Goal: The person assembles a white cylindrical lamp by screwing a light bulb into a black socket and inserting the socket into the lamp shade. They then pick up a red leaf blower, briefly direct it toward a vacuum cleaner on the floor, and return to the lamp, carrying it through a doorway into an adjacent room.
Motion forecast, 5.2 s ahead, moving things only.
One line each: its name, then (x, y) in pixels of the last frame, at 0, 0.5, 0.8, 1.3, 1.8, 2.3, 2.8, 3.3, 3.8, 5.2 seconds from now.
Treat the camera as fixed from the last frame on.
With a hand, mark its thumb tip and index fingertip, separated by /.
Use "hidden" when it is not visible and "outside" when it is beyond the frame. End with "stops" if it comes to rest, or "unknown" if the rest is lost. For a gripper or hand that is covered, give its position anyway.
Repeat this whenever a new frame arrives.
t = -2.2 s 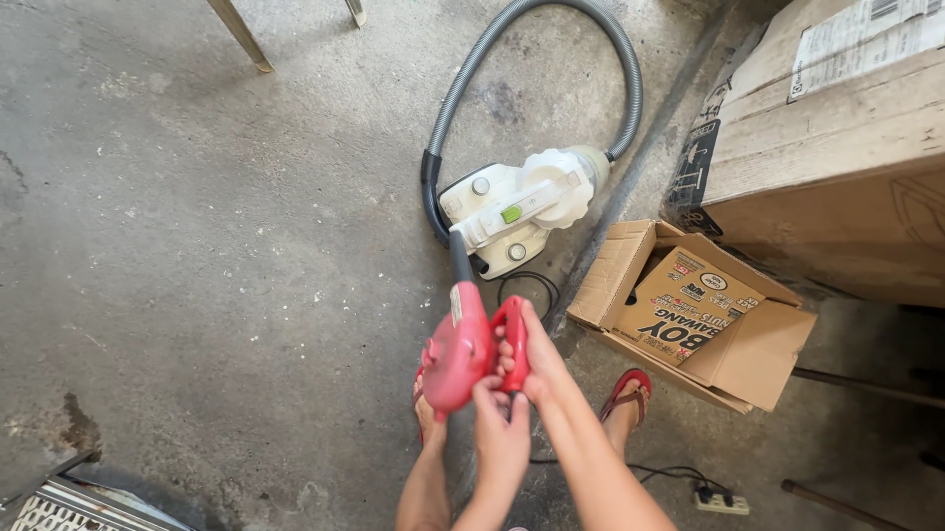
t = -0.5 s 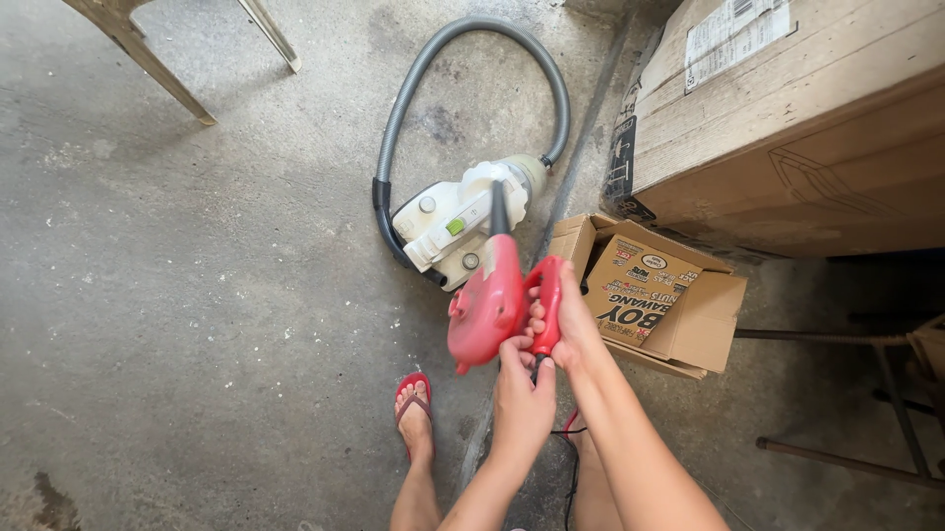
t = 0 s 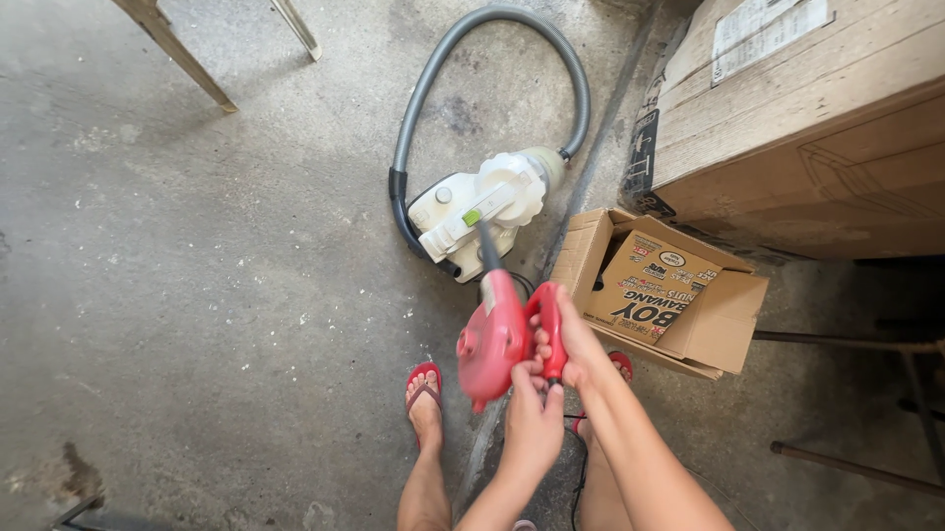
red leaf blower: (499, 336) (428, 319) (400, 279) (425, 350) (476, 352) (529, 334) (578, 322) (604, 310) (537, 322) (402, 220)
left hand: (558, 385)/(538, 367) (472, 364)/(458, 348) (422, 323)/(420, 309) (472, 389)/(462, 375) (514, 402)/(501, 382) (569, 378)/(559, 365) (620, 374)/(611, 368) (645, 365)/(637, 361) (594, 382)/(585, 376) (401, 281)/(401, 273)
right hand: (564, 285)/(537, 321) (490, 275)/(464, 307) (475, 254)/(442, 275) (488, 306)/(463, 338) (527, 313)/(506, 344) (576, 293)/(557, 323) (634, 283)/(607, 312) (660, 268)/(631, 301) (607, 280)/(574, 310) (475, 233)/(438, 235)

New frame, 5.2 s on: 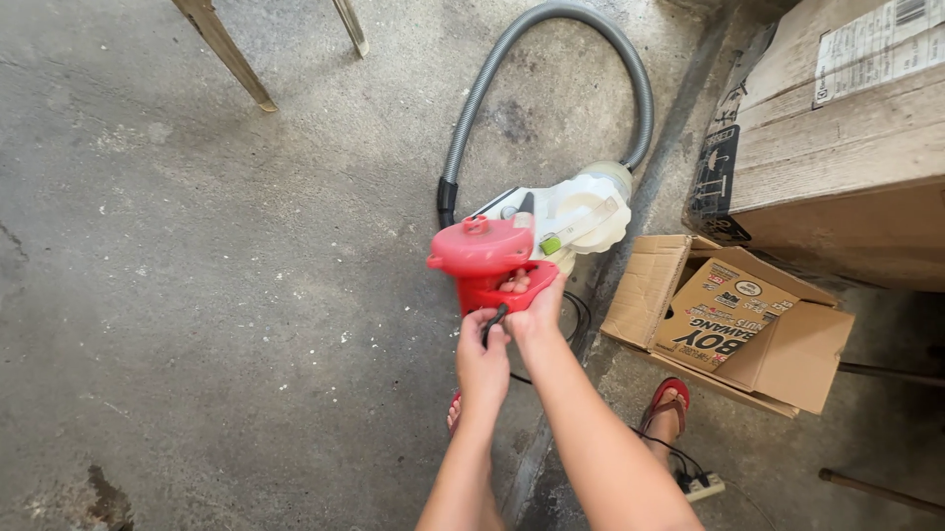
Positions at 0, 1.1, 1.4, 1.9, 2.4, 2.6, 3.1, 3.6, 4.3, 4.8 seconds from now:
red leaf blower: (490, 255) (479, 405) (500, 395) (557, 392) (576, 403) (587, 395) (672, 436) outside outside outside
left hand: (496, 327)/(494, 317) (495, 458)/(492, 449) (526, 463)/(521, 452) (590, 461)/(586, 455) (611, 465)/(605, 460) (622, 462)/(618, 455) (707, 515)/(696, 508) outside outside outside
right hand: (564, 268)/(527, 271) (546, 379)/(513, 400) (563, 370)/(533, 393) (620, 361)/(591, 389) (635, 367)/(605, 397) (651, 364)/(617, 391) (752, 424)/(699, 433) outside outside outside

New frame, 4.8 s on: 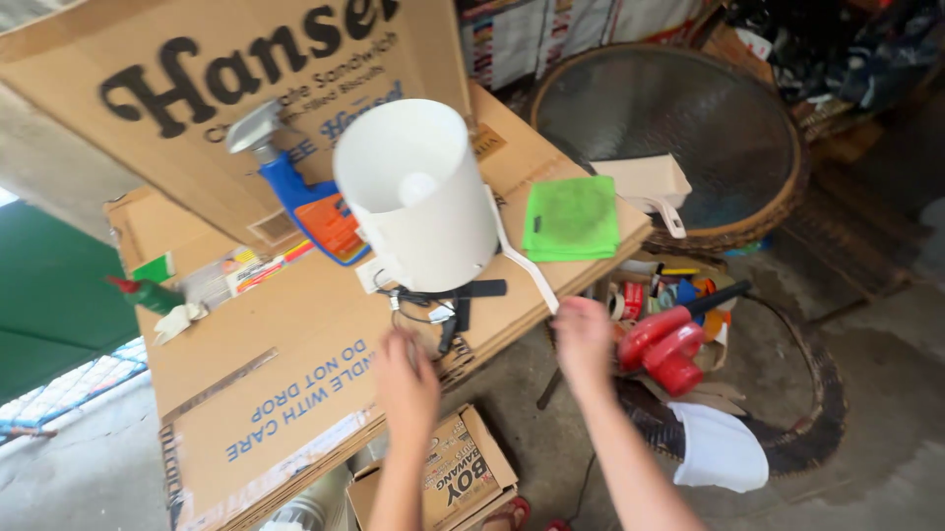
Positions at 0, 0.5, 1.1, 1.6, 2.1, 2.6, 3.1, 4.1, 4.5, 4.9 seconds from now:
white cylindrical lamp: (418, 204) (416, 207) (490, 218) outside hidden hidden hidden hidden hidden hidden
left hand: (419, 352)/(409, 336) (438, 307)/(416, 272) (513, 337)/(515, 302) outside outside unknown
right hand: (564, 317)/(569, 305) (448, 262)/(450, 250) (522, 314)/(529, 289) outside outside unknown

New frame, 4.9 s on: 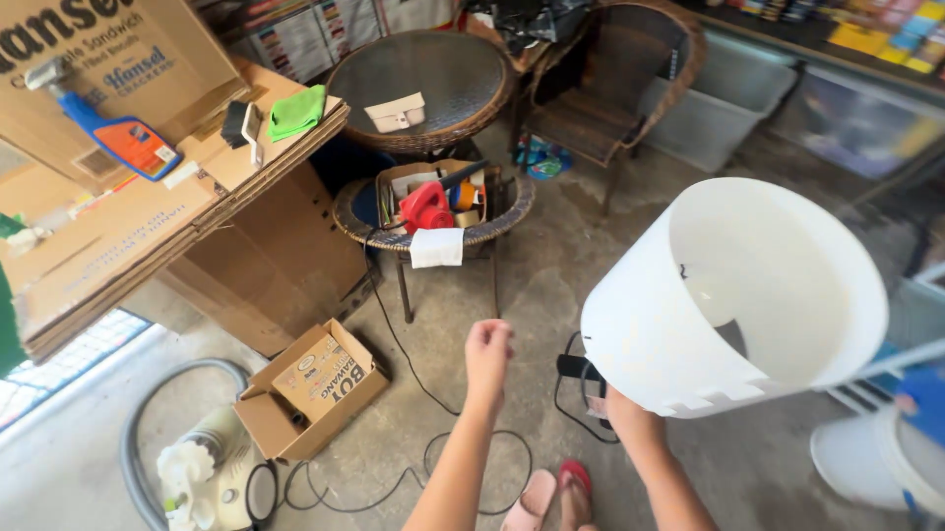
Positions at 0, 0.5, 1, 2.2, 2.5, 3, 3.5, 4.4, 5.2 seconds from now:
white cylindrical lamp: (731, 305) (582, 224) (619, 226) hidden hidden hidden hidden hidden hidden
white wipe cloth: (436, 248) (436, 248) (490, 265) outside hidden hidden hidden hidden hidden
left hand: (507, 326)/(507, 324) (433, 273)/(432, 283) (511, 272)/(501, 266) outside unknown
right hand: (614, 365)/(616, 348) (542, 275)/(541, 269) (574, 286)/(572, 280) outside unknown

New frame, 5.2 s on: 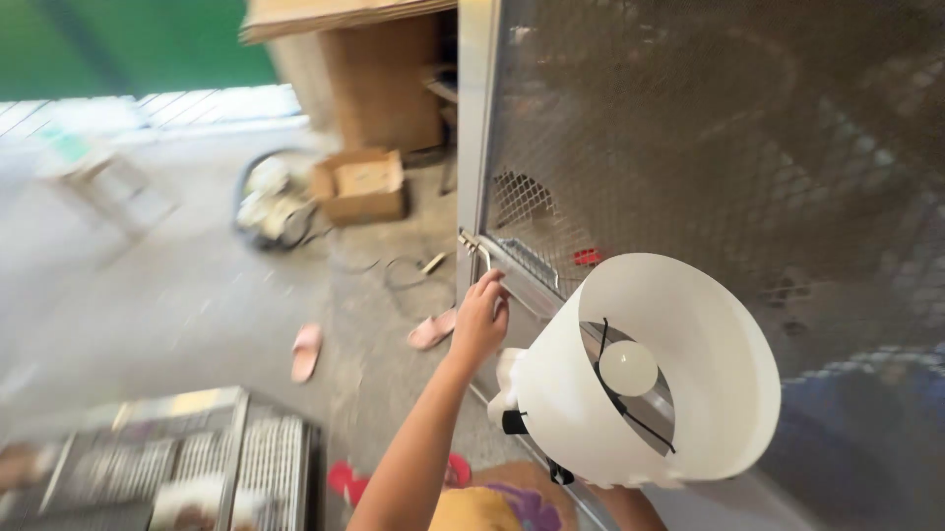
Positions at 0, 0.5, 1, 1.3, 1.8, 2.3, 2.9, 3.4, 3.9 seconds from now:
metal screen door: (679, 221) (558, 281) (509, 458) outside outside outside outside outside hidden
left hand: (502, 306)/(504, 298) (431, 436)/(420, 420) outside outside outside outside outside unknown

